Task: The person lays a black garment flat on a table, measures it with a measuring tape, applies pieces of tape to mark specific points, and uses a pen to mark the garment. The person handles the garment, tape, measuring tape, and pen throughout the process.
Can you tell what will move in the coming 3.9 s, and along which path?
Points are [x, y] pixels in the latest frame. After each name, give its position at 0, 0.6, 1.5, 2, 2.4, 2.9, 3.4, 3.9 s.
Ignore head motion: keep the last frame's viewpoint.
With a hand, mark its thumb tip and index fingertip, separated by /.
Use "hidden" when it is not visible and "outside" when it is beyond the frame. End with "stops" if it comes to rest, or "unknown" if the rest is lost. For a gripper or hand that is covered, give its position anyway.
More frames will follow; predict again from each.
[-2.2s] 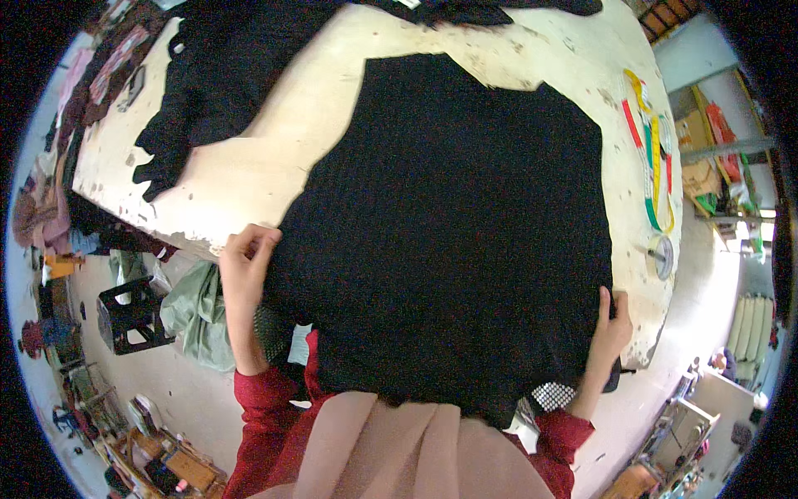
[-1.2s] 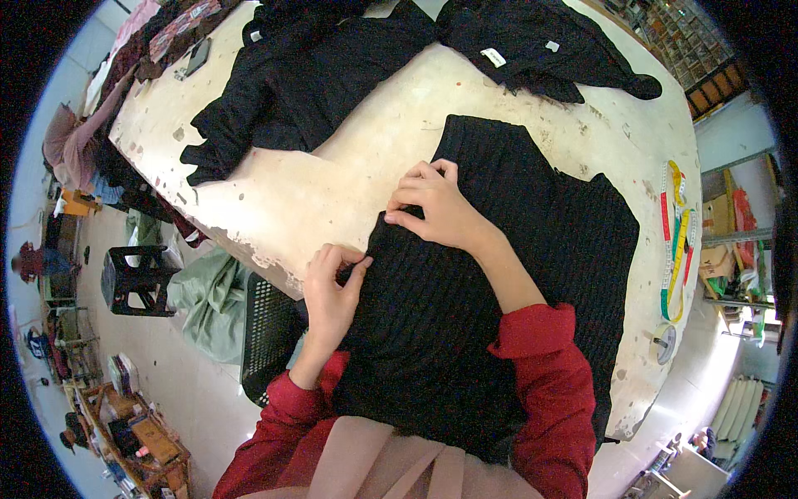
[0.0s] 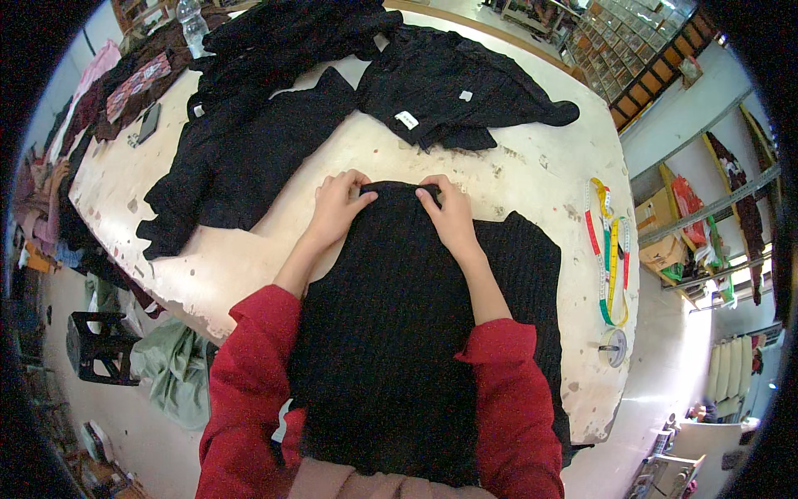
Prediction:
black sleeveless pleated top: [411, 331] [413, 326] [428, 334] [436, 334] [435, 333] [440, 332] [448, 335] [461, 349]
left hand: [369, 191]/[361, 180] [364, 200]/[356, 194] [433, 218]/[445, 201] [454, 223]/[448, 215] [461, 219]/[453, 216] [458, 219]/[450, 216] [471, 213]/[468, 205] [512, 261]/[513, 249]
right hand: [420, 192]/[426, 184] [425, 194]/[434, 179] [478, 224]/[478, 216] [474, 223]/[474, 218] [518, 202]/[518, 203] [524, 208]/[521, 216] [549, 238]/[548, 236] [550, 291]/[572, 262]

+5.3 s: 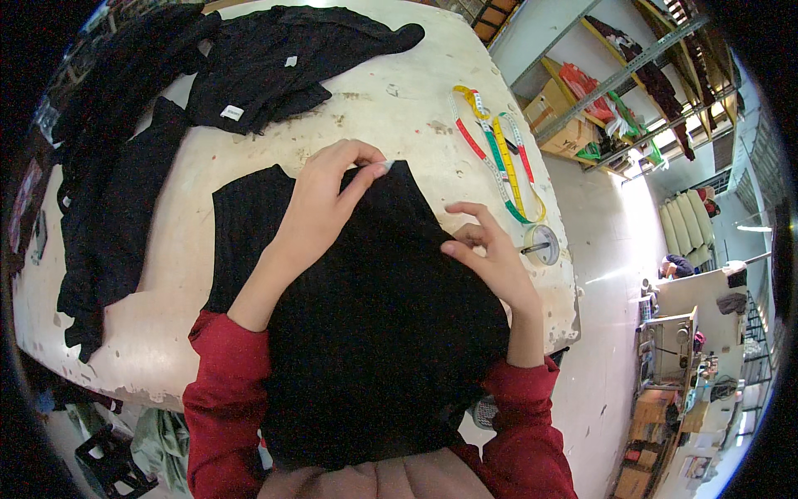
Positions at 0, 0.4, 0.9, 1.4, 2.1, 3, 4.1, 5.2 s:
black sleeveless pleated top: [362, 318] [363, 314] [364, 313] [363, 327] [333, 275] [319, 322] [330, 296] [352, 293]
left hand: [381, 169]/[375, 160] [362, 158]/[358, 153] [321, 145]/[317, 120] [195, 322]/[188, 308] [207, 313]/[187, 275] [287, 482]/[287, 470] [218, 205]/[210, 203] [208, 272]/[195, 286]
right hand: [444, 248]/[450, 211] [464, 292]/[469, 264] [473, 261]/[469, 255] [471, 274]/[466, 265] [446, 274]/[458, 244] [450, 444]/[433, 429] [429, 173]/[442, 175] [526, 198]/[540, 197]

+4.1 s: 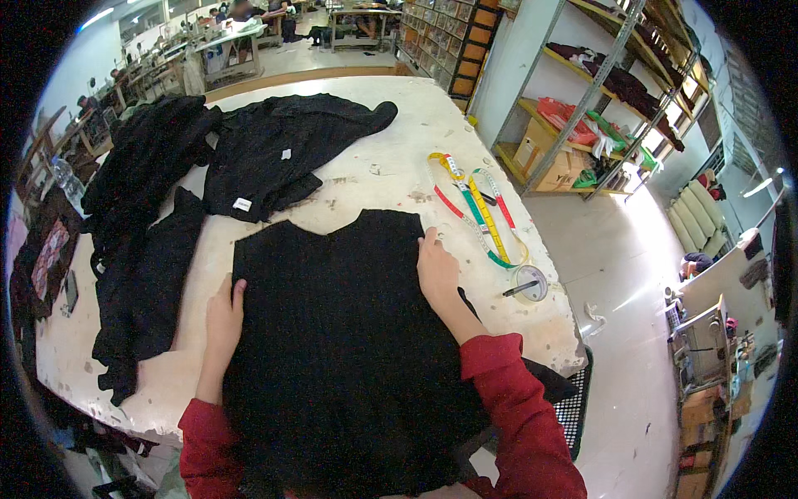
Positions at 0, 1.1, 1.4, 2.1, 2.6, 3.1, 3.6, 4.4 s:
black sleeveless pleated top: [343, 356] [365, 351] [365, 349] [362, 347] [356, 342] [357, 343] [354, 346] [329, 365]
multicolored measuring tape: [476, 206] [481, 205] [481, 206] [469, 212] [460, 271] [458, 281] [461, 297] [393, 351]
left hand: [241, 281]/[234, 279] [236, 337]/[225, 348] [228, 328]/[228, 339] [234, 335]/[228, 344] [235, 333]/[233, 340] [239, 332]/[235, 342] [237, 330]/[236, 339] [343, 393]/[335, 371]
right hand: [419, 239]/[431, 238] [517, 243]/[532, 238] [524, 242]/[534, 245] [476, 266]/[473, 255] [512, 228]/[515, 228] [497, 250]/[495, 246] [444, 202]/[448, 212] [421, 394]/[425, 384]

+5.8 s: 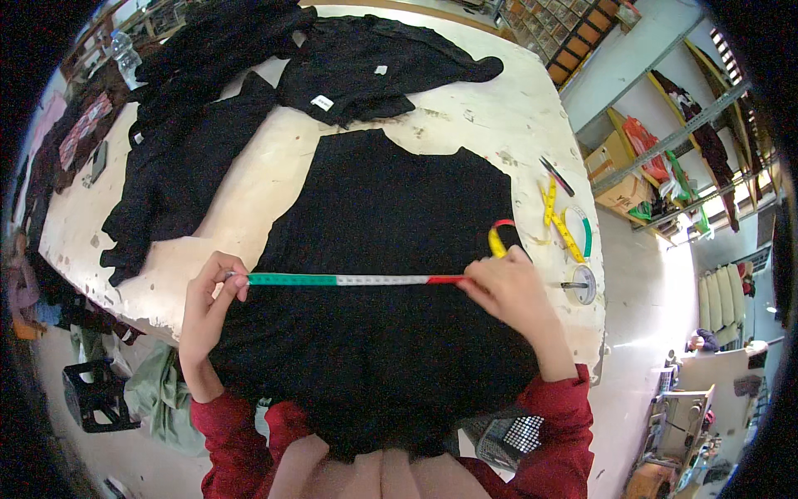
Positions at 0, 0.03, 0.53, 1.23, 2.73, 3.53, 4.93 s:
black sleeveless pleated top: [380, 293] [380, 293] [380, 293] [380, 293] [380, 293] [398, 278] [395, 283]
multicolored measuring tape: [430, 279] [433, 270] [438, 281] [423, 303] [432, 275] [436, 277] [538, 260]
left hand: [237, 272]/[237, 273] [239, 272]/[239, 274] [406, 292]/[421, 260] [418, 322]/[408, 313] [432, 468]/[443, 449] [296, 212]/[291, 215] [267, 216]/[262, 221]
right hand: [462, 284]/[468, 273] [473, 276]/[475, 265] [465, 271]/[457, 276] [424, 299]/[417, 276] [567, 197]/[561, 186] [480, 255]/[488, 264] [525, 264]/[526, 258]

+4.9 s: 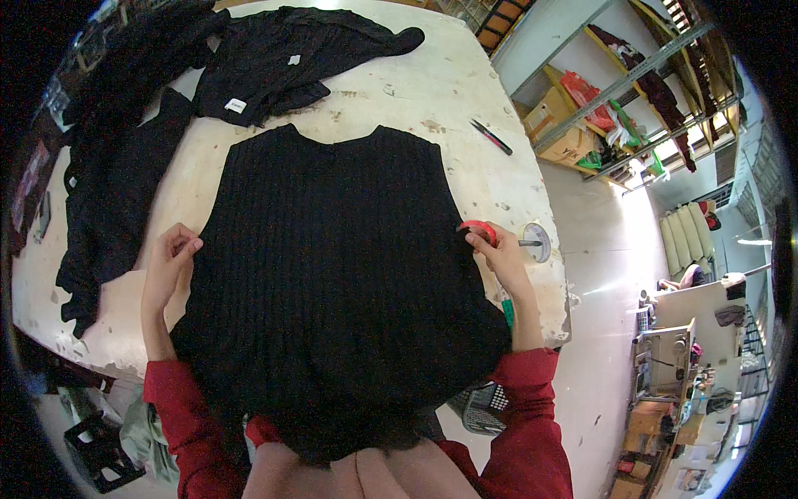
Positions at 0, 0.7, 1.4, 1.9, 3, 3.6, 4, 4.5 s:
black sleeveless pleated top: [337, 281] [328, 280] [307, 294] [321, 283] [321, 283] [323, 284] [326, 283] [332, 284]
multicolored measuring tape: [481, 231] [465, 241] [363, 314] [306, 301] [396, 247] [390, 252] [392, 258] [374, 266]
left hand: [198, 239]/[195, 246] [192, 248]/[191, 253] [202, 254]/[196, 237] [200, 251]/[203, 244] [176, 253]/[173, 252] [171, 260]/[169, 256] [173, 258]/[172, 255] [182, 261]/[178, 259]
right hand: [468, 237]/[468, 231] [459, 250]/[467, 242] [223, 228]/[227, 230] [219, 252]/[222, 261] [461, 247]/[455, 232] [458, 250]/[457, 244] [458, 243]/[459, 235] [467, 247]/[475, 228]

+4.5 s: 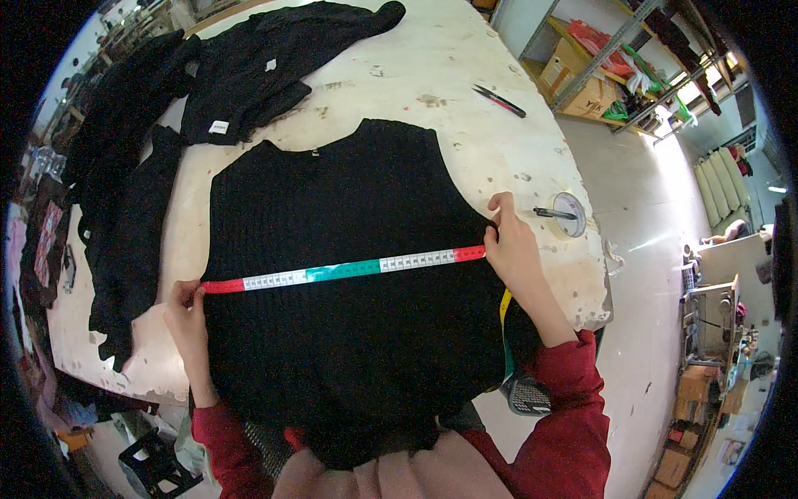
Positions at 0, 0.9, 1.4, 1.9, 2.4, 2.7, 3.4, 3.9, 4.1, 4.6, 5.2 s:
black sleeveless pleated top: [349, 287] [345, 286] [341, 286] [343, 282] [346, 279] [331, 282] stops
multicolored measuring tape: [387, 264] [400, 245] [400, 253] [349, 357] [347, 347] [341, 343] [327, 324] [340, 285] [373, 272] [379, 251] [383, 259]
left hand: [199, 289]/[195, 287] [191, 287]/[190, 285] [188, 288]/[186, 286] [191, 289]/[189, 285] [191, 287]/[186, 284] [194, 290]/[190, 290] [202, 291]/[185, 276] [198, 295]/[196, 292] [195, 294]/[192, 293] [187, 295]/[184, 298] [185, 297]/[181, 299]
right hand: [488, 227]/[494, 205] [478, 227]/[474, 216] [472, 218]/[474, 222] [455, 224]/[462, 216] [469, 225]/[478, 202] [426, 244]/[444, 196] [267, 307]/[271, 278] [385, 293]/[383, 282] [487, 261]/[485, 255] [470, 223]/[465, 218] [453, 233]/[444, 217]

